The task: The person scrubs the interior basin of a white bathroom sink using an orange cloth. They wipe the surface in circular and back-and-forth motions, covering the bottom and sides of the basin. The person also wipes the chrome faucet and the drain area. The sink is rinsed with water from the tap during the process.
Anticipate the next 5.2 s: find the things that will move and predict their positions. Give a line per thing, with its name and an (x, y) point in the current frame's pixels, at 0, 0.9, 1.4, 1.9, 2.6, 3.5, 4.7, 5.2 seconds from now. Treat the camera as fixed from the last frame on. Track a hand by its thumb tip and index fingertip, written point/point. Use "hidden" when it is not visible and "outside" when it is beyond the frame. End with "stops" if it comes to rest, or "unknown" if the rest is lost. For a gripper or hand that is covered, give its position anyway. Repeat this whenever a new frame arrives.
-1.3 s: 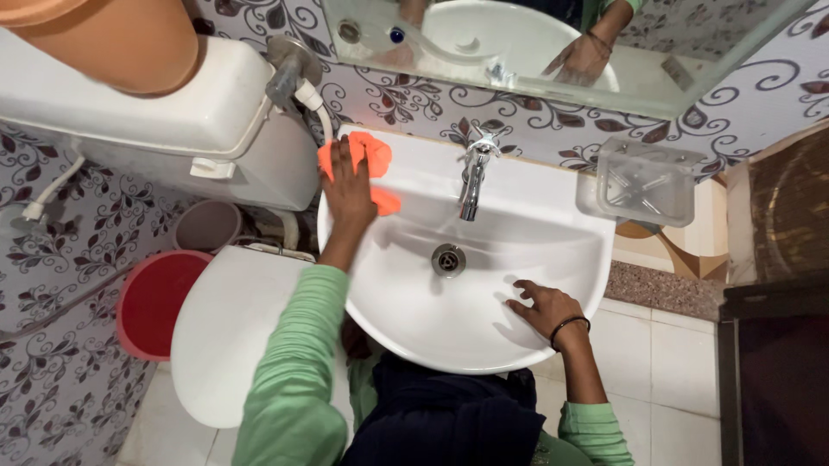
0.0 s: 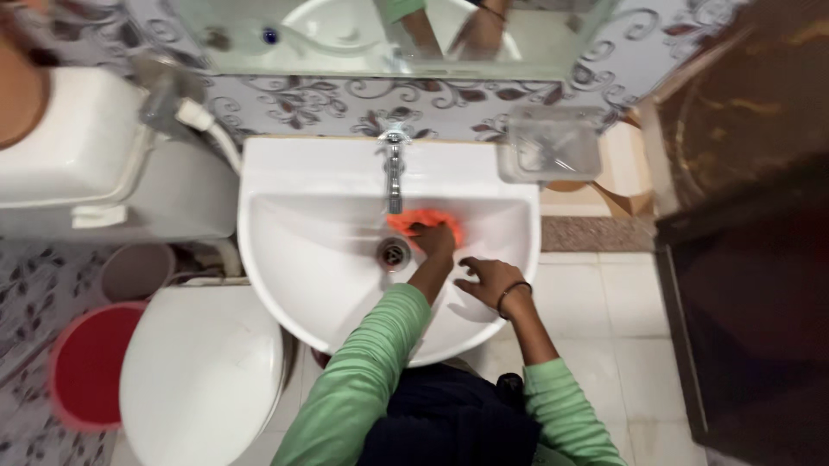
orange cloth: (425, 227) (404, 254) (489, 241) (418, 254) (362, 262) (387, 256) (384, 263) (365, 268)
left hand: (440, 216)/(408, 218) (416, 276)/(416, 247) (499, 260)/(493, 226) (425, 278)/(430, 244) (379, 286)/(384, 254) (391, 264)/(394, 248) (394, 272)/(399, 244) (398, 269)/(400, 257)
right hand: (459, 282)/(468, 266) (488, 274)/(489, 270) (490, 267)/(489, 261) (491, 265)/(491, 262) (486, 266)/(485, 262) stops

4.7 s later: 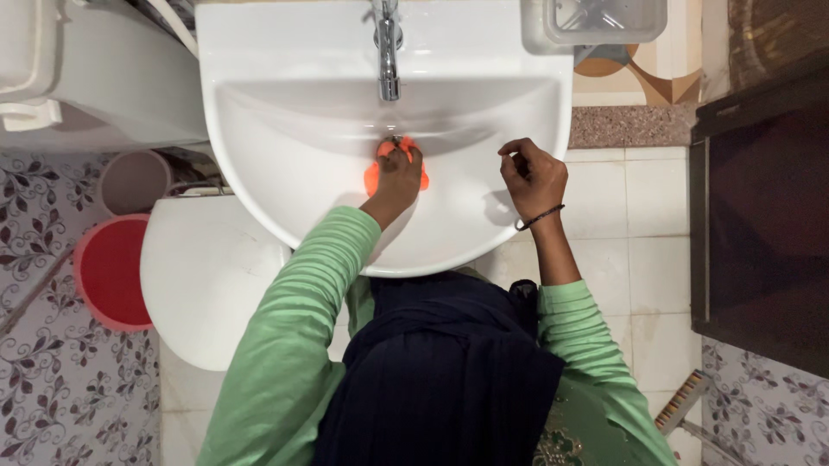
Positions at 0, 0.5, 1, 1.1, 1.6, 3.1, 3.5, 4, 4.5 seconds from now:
orange cloth: (395, 168) (375, 174) (482, 201) (451, 192) (409, 163) (409, 164) (422, 212) (462, 217) (473, 232)
left hand: (407, 178)/(410, 146) (411, 175)/(412, 161) (487, 228)/(502, 194) (455, 222)/(471, 187) (448, 184)/(429, 151) (440, 179)/(440, 150) (435, 232)/(451, 198) (481, 226)/(481, 198) (481, 209)/(452, 161)
right hand: (507, 157)/(506, 151) (509, 164)/(507, 158) (512, 159)/(511, 152) (511, 159)/(510, 153) (510, 157)/(510, 152) (511, 165)/(511, 158) (515, 167)/(514, 160) (505, 171)/(508, 162) (474, 236)/(460, 188)

